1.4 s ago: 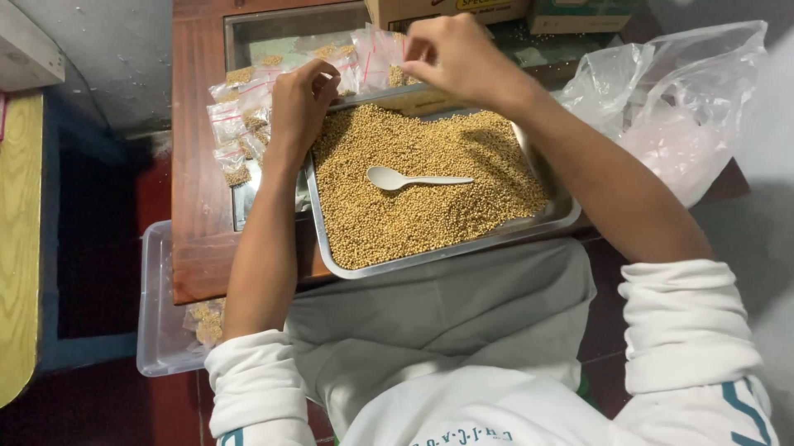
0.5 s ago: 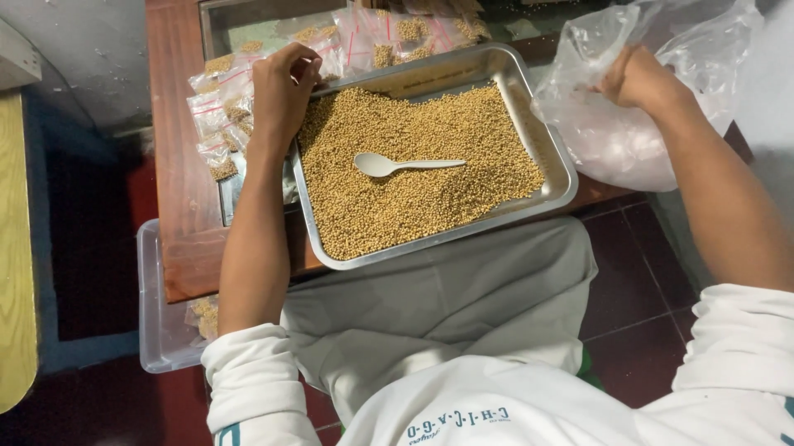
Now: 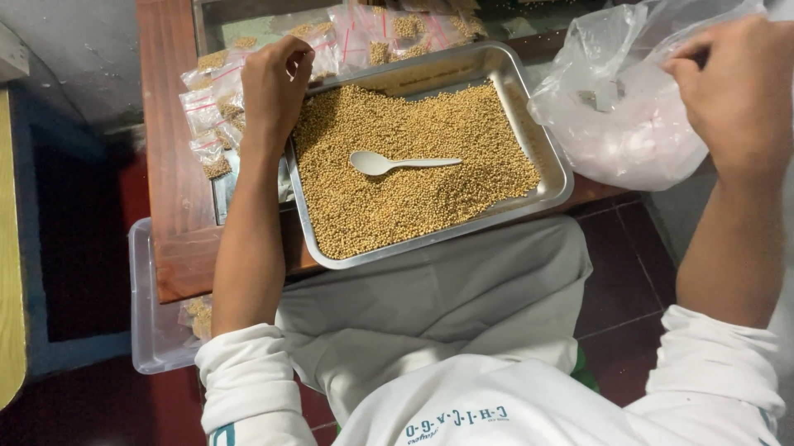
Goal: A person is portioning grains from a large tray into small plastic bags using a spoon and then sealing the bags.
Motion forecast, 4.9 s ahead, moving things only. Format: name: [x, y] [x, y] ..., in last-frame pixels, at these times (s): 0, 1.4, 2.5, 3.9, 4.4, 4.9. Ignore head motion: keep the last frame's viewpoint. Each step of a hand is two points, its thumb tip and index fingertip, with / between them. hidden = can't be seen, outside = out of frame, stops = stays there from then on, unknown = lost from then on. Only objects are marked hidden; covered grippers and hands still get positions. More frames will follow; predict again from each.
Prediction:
white plastic spoon: [395, 164] [395, 164] [403, 168] [552, 167] [520, 184] [513, 183]
small clear zip bag: [672, 59] [386, 79] [339, 57] hidden hidden [371, 73]
left hand: [309, 56]/[310, 54] [395, 85]/[393, 61] [358, 59]/[346, 30] unknown
right hand: [681, 56]/[684, 49] [387, 76]/[384, 69] [425, 173]/[429, 166] [559, 150]/[557, 143] [529, 163]/[528, 162] [532, 157]/[534, 154]

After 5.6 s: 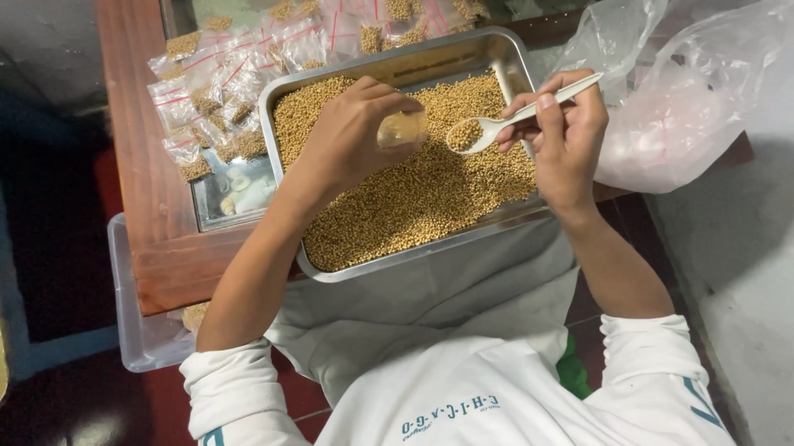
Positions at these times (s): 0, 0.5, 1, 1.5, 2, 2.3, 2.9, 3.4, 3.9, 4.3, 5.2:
white plastic spoon: [506, 123] [473, 93] [432, 80] [441, 65] [386, 153] [381, 167] stops
small clear zip bag: [402, 129] [399, 121] [394, 115] [347, 71] [336, 62] [349, 61] [374, 78] [375, 83] [380, 75] stops
left hand: [404, 150]/[417, 104] [417, 141]/[417, 97] [409, 130]/[409, 88] [370, 72]/[359, 42] [361, 72]/[352, 32] [368, 74]/[359, 33] [373, 84]/[363, 48] [374, 85]/[360, 53] [370, 77]/[358, 41] [374, 82]/[366, 54] [373, 78]/[372, 49]
right hand: [539, 93]/[545, 92] [503, 61]/[507, 57] [437, 56]/[436, 47] [453, 44]/[478, 26] [405, 158]/[406, 149] [416, 184]/[402, 145] [370, 79]/[371, 38] [381, 81]/[382, 77] [387, 63]/[392, 65] [376, 77]/[383, 70] [385, 74]/[395, 72]

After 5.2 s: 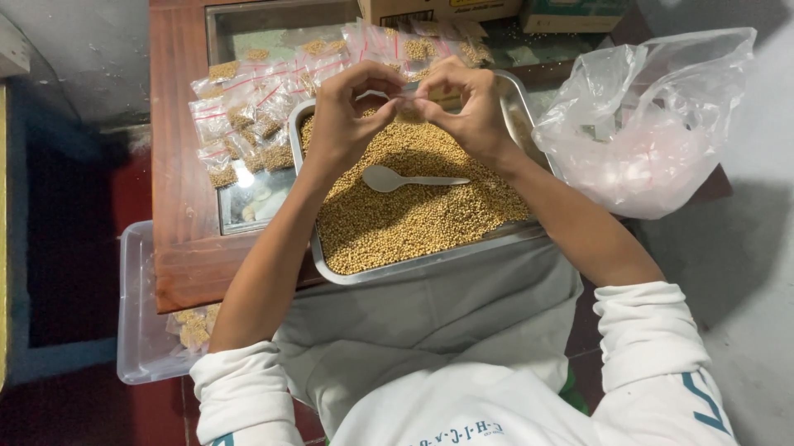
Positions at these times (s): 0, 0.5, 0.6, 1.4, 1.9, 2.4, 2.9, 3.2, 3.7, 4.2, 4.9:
small clear zip bag: [411, 102] [407, 106] [406, 105] [435, 39] hidden hidden hidden hidden hidden hidden hidden
small clear zip bag: hidden hidden hidden hidden hidden hidden [626, 103] [633, 150] [487, 224] [459, 234] [412, 234]
left hand: [402, 106]/[405, 81] [404, 104]/[396, 83] [402, 101]/[395, 81] [310, 57]/[305, 55] [324, 87]/[327, 82] [316, 77]/[318, 72] [288, 62]/[291, 61] [238, 62]/[241, 61] [483, 233]/[496, 205] [470, 243]/[470, 219] [428, 248]/[418, 214]
right hand: [413, 103]/[421, 102] [411, 104]/[416, 103] [414, 99]/[414, 97] [440, 34]/[439, 28] [536, 42]/[537, 54] [612, 111]/[611, 114] [636, 103]/[632, 101] [629, 149]/[651, 135] [480, 231]/[488, 210] [473, 235]/[474, 217] [463, 201]/[458, 192]

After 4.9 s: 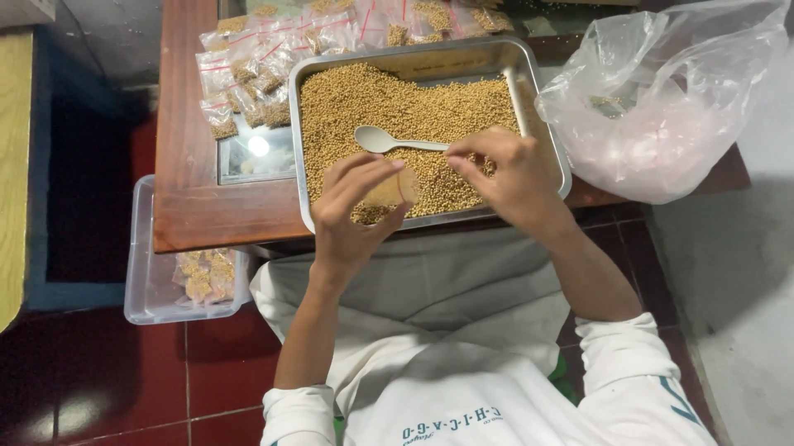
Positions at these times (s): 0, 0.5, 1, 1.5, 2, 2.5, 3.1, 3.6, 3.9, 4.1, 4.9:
white plastic spoon: [399, 142] [398, 140] [425, 99] [453, 52] [440, 52] [430, 40] [423, 43] [412, 40] [390, 31] [375, 33] [407, 112]
small clear zip bag: [393, 188] [341, 172] [296, 139] [297, 88] [324, 24] [322, 52] [348, 67] [356, 73] [358, 73] [357, 75] [331, 51]
left hand: [411, 206]/[400, 166] [366, 184]/[342, 149] [325, 152]/[292, 116] [322, 105]/[299, 63] [346, 38]/outside [348, 62]/[339, 27] [363, 77]/[358, 38] [372, 88]/[367, 41] [376, 93]/[369, 43] [374, 91]/[369, 40] [357, 70]/[339, 19]
right hand: [453, 160]/[448, 151] [439, 149]/[443, 139] [440, 80]/[443, 74] [476, 28]/[477, 27] [459, 34]/[462, 21] [465, 18]/[468, 13] [458, 22]/[467, 16] [435, 12]/[445, 13] [385, 13]/outside [361, 25]/outside [426, 117]/[431, 108]

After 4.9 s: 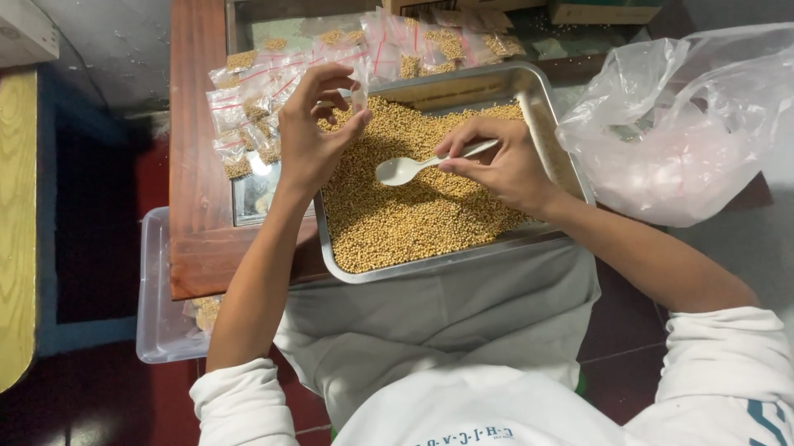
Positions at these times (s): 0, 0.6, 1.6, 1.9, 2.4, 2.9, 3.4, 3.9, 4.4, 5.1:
white plastic spoon: [426, 164] [411, 181] stops
small clear zip bag: [346, 102] [374, 127] [383, 123] [386, 126] [410, 89] [430, 32] hidden hidden hidden hidden
left hand: [371, 117]/[354, 72] [385, 146]/[380, 102] [380, 125]/[367, 99] [383, 130]/[371, 104] [342, 91]/[332, 65] [305, 81]/[298, 66] [308, 90]/[305, 78] [309, 82]/[310, 75] [311, 86]/[315, 83] [310, 86]/[312, 83]
right hand: [444, 166]/[449, 157] [409, 130]/[405, 109] [382, 122]/[387, 120] [384, 125]/[390, 123] [410, 78]/[414, 79] [438, 26]/[440, 18] [421, 21]/[437, 41] [661, 115]/[637, 110] [621, 140]/[614, 129] [652, 96]/[656, 89]

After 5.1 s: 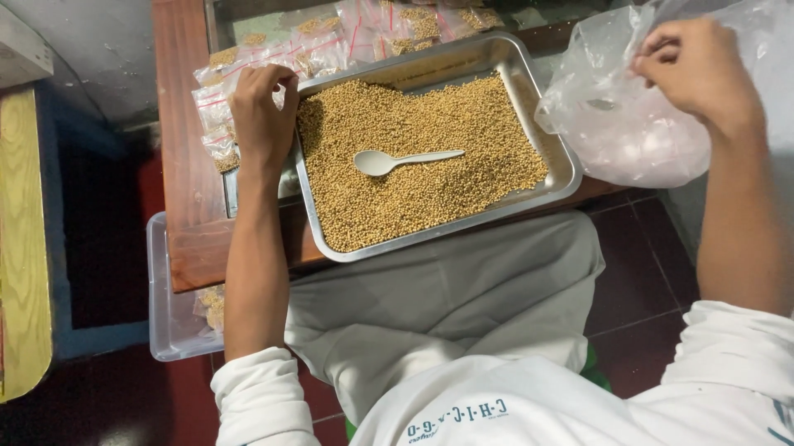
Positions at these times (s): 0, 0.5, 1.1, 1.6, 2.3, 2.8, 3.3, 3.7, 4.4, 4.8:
white plastic spoon: [399, 161] [399, 161] [399, 161] [399, 161] [399, 161] [399, 161] [394, 160] [419, 78] [444, 83] [434, 87]
small clear zip bag: [636, 62] [459, 51] [374, 93] [362, 93] [367, 95] [337, 82] [333, 82] [315, 71] [314, 75] [313, 79]
left hand: [295, 81]/[296, 78] [357, 104]/[336, 63] [387, 118]/[366, 60] [381, 113]/[361, 69] [378, 103]/[365, 70] [357, 87]/[342, 63] [354, 84]/[342, 61] [343, 75]/[326, 52] [339, 74]/[322, 54] [340, 78]/[322, 59]
right hand: [636, 64]/[640, 57] [462, 65]/[474, 37] [372, 100]/[362, 92] [378, 88]/[374, 60] [390, 121]/[368, 105] [426, 157]/[432, 147] [429, 160]/[433, 154] [449, 73]/[449, 71] [451, 65]/[444, 14] [448, 73]/[452, 69]

